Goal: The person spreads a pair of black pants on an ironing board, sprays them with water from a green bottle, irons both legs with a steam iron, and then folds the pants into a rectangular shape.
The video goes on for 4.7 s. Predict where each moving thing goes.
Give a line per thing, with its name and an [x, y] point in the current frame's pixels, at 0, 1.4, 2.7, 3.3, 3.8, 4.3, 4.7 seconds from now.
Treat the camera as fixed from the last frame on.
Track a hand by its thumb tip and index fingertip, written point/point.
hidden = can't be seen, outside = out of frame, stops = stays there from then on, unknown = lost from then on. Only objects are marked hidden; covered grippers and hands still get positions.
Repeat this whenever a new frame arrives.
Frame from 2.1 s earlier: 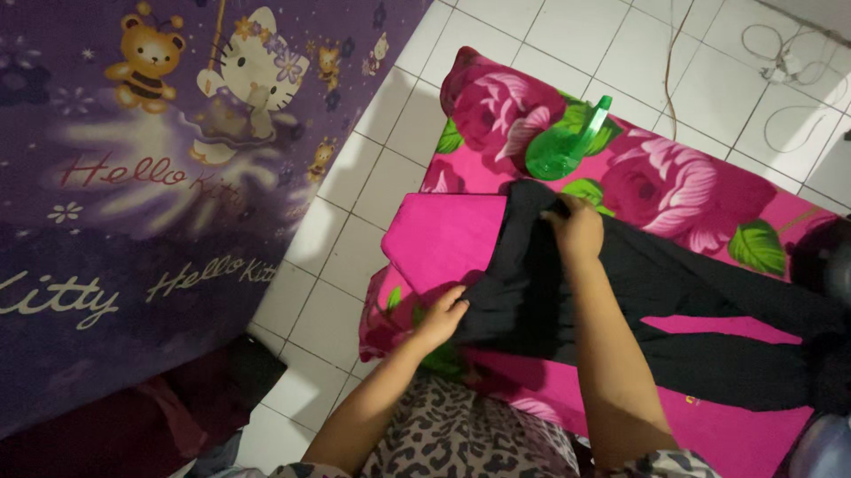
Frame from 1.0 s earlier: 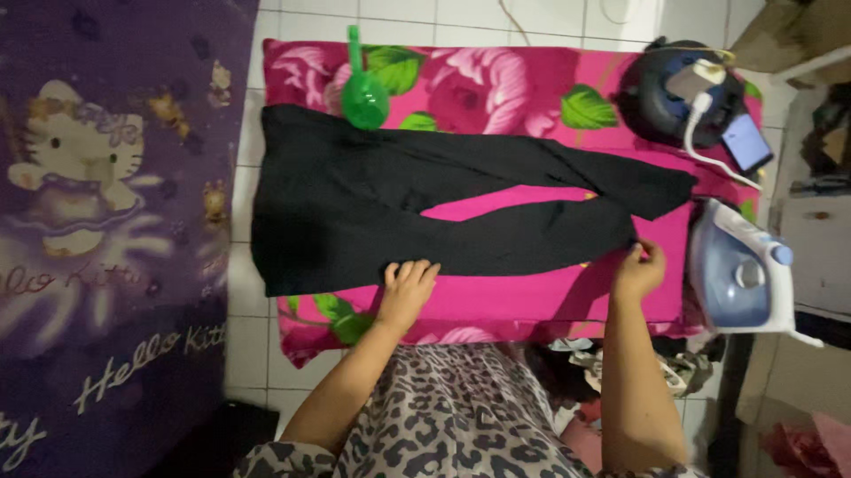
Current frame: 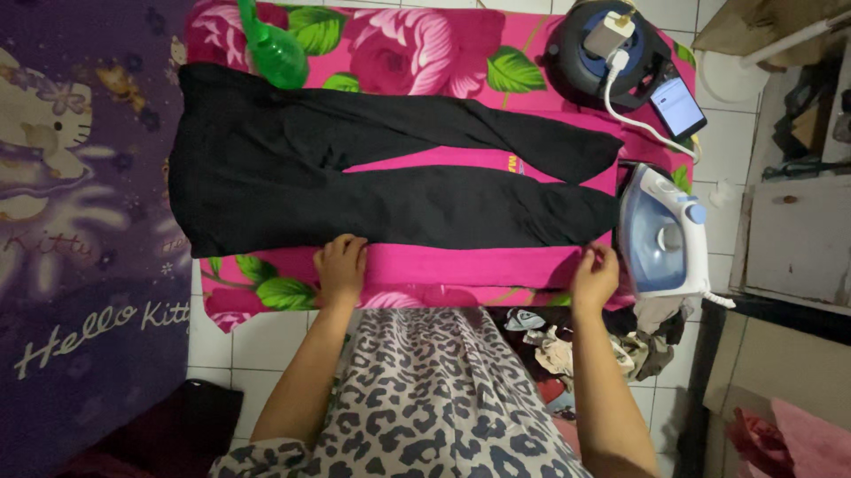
left hand: [366, 249]/[364, 239] [369, 271]/[365, 264] [308, 183]/[296, 143] [426, 204]/[433, 176] [456, 269]/[482, 248] [442, 272]/[468, 250] [485, 280]/[509, 254]
right hand: [591, 250]/[594, 246] [611, 250]/[617, 241] [536, 181]/[559, 161] [548, 224]/[554, 205] [596, 268]/[606, 253] [614, 265]/[616, 251] [605, 221]/[612, 218]

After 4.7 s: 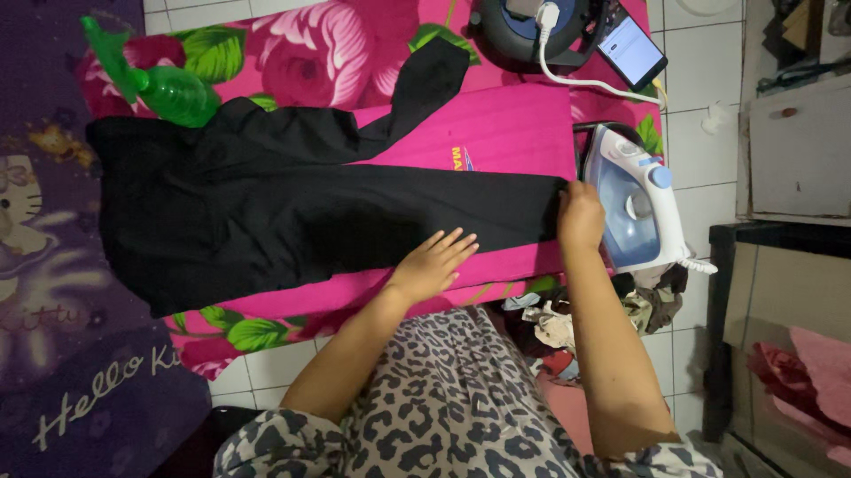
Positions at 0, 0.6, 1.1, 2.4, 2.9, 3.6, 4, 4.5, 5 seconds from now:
black pants: [306, 206] [311, 208] [311, 208] [313, 202] [291, 200] [273, 212] [269, 227] [220, 228] [245, 241]
blue and white steam iron: [634, 202] [634, 202] [615, 202] [462, 244] [386, 279] [313, 259] [300, 262] [277, 255] [260, 235]
left hand: [453, 277]/[472, 246] [463, 277]/[480, 243] [399, 271]/[414, 242] [301, 291]/[285, 286] [209, 292]/[208, 288] [157, 282]/[132, 289] [146, 256]/[112, 256] [57, 259]/[76, 240] [99, 263]/[77, 246]
right hand: [567, 191]/[573, 187] [578, 219]/[588, 188] [620, 209]/[650, 195] [469, 249]/[462, 232] [391, 290]/[384, 272] [316, 260]/[312, 246] [299, 265]/[302, 249] [277, 258]/[278, 244] [263, 240]/[251, 221]

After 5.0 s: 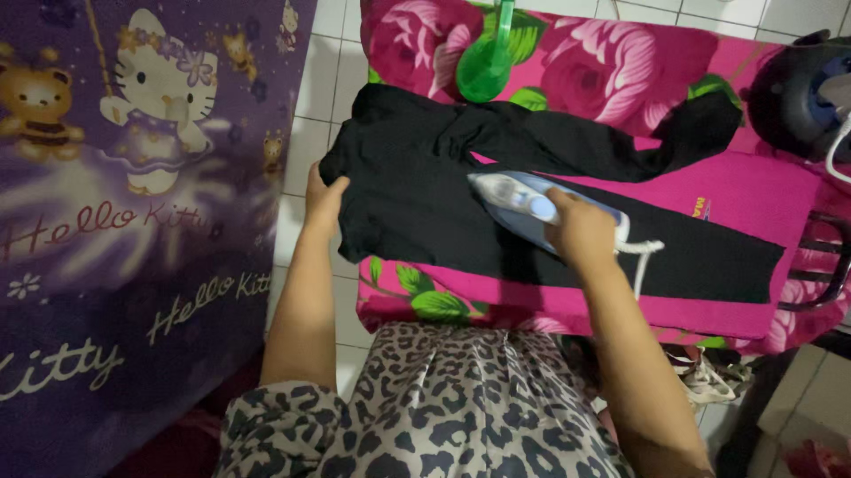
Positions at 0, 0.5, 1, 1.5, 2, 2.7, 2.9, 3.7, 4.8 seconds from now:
black pants: [485, 206] [516, 187] [514, 189] [492, 207] [490, 196] [487, 181] [497, 167] [507, 215] [518, 200]
blue and white steam iron: [539, 210] [570, 247] [602, 221] [547, 202] [548, 204] [535, 240] [544, 220] [488, 172] [580, 231]
left hand: [346, 176]/[324, 151] [482, 167]/[495, 159] [460, 150]/[483, 126] [446, 264]/[448, 244] [435, 268]/[442, 258] [359, 229]/[330, 221] [363, 225]/[361, 223] [337, 242]/[331, 231] [432, 225]/[426, 196]
right hand: [552, 217]/[550, 196] [592, 267]/[587, 245] [615, 225]/[623, 210] [567, 209]/[563, 187] [561, 204]/[566, 189] [551, 248]/[553, 227] [552, 220]/[558, 203] [500, 166]/[500, 152] [589, 233]/[595, 218]

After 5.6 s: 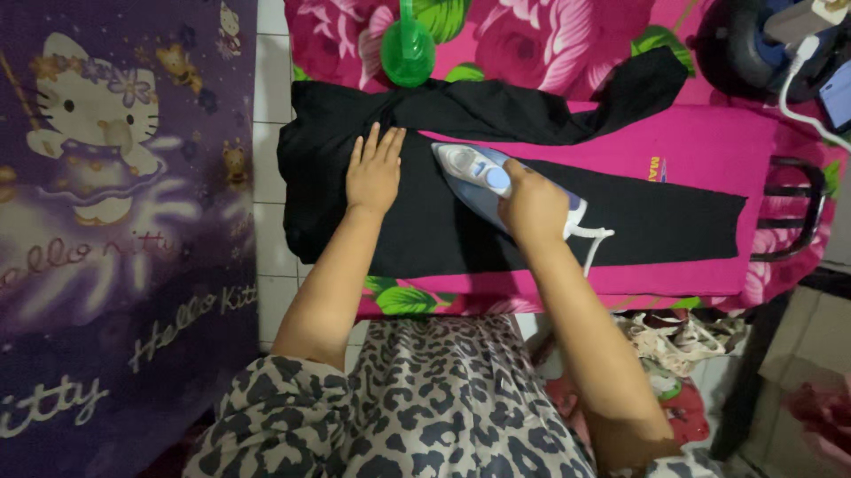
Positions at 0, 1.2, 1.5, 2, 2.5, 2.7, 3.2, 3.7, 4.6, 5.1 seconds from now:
black pants: [459, 199] [459, 199] [459, 199] [459, 199] [459, 199] [459, 199] [459, 199] [463, 183] [472, 184] [472, 196]
blue and white steam iron: [495, 189] [563, 265] [604, 245] [706, 240] [809, 240] [808, 235] [795, 233] [803, 238] stops
left hand: [399, 160]/[401, 127] [458, 248]/[458, 212] [475, 251]/[475, 213] [523, 246]/[525, 208] [605, 245]/[618, 208] [608, 244]/[623, 209] [581, 219]/[591, 186] [444, 126]/[448, 101] [470, 162]/[479, 138] [471, 130]/[471, 101]
right hand: [511, 192]/[509, 172] [580, 284]/[574, 266] [627, 254]/[635, 240] [730, 241]/[752, 236] [841, 239]/outside [842, 238]/outside [816, 238]/[849, 229] [642, 156]/[640, 128] [646, 157]/[656, 155] [716, 170]/[719, 154]

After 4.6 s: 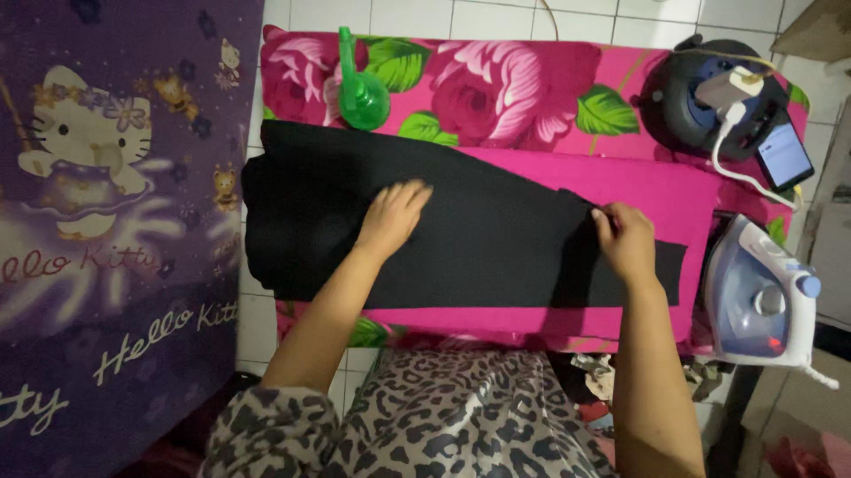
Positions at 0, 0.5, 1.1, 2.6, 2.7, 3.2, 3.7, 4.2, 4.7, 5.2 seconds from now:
black pants: [432, 226] [431, 241] [437, 241] [471, 265] [473, 265] [459, 248] [467, 254] [457, 267] [446, 263] [442, 247]
left hand: [418, 211]/[428, 190] [418, 183]/[415, 157] [437, 284]/[433, 266] [460, 274]/[463, 265] [465, 288]/[469, 280] [469, 311]/[467, 302] [529, 246]/[539, 231] [531, 238]/[532, 225] [550, 291]/[569, 260] [434, 309]/[431, 276]
right hand: [593, 216]/[604, 214] [661, 234]/[665, 219] [669, 307]/[677, 296] [754, 246]/[760, 246] [756, 261]/[771, 264] [673, 285]/[677, 294] [687, 261]/[695, 267] [703, 268]/[710, 271] [656, 290]/[669, 264] [510, 253]/[504, 238]

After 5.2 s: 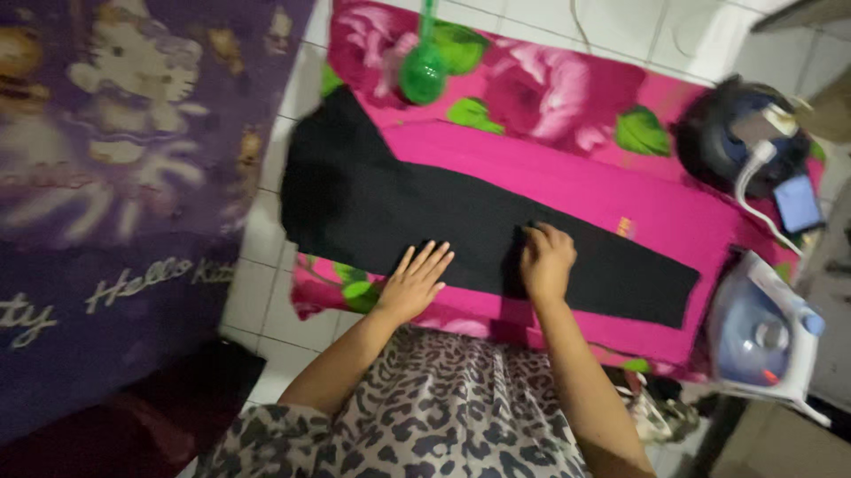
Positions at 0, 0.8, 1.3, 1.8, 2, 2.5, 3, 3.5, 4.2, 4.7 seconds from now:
black pants: [465, 226] [450, 232] [449, 238] [456, 242] [459, 241] [456, 242] [446, 240] [435, 241] [468, 245] [491, 252]
left hand: [443, 286]/[450, 252] [238, 214]/[288, 210] [276, 174]/[288, 149] [275, 141]/[307, 165] [287, 165]/[295, 173] [292, 160]/[292, 163] [273, 200]/[293, 202] [244, 199]/[258, 200] [405, 231]/[417, 216] [503, 218]/[509, 201]
right hand: [530, 245]/[528, 229] [305, 233]/[297, 223] [342, 215]/[350, 212] [278, 192]/[277, 174] [275, 228]/[260, 217] [312, 252]/[290, 236] [371, 263]/[361, 240] [398, 296]/[399, 284] [569, 293]/[571, 289] [689, 303]/[701, 308]

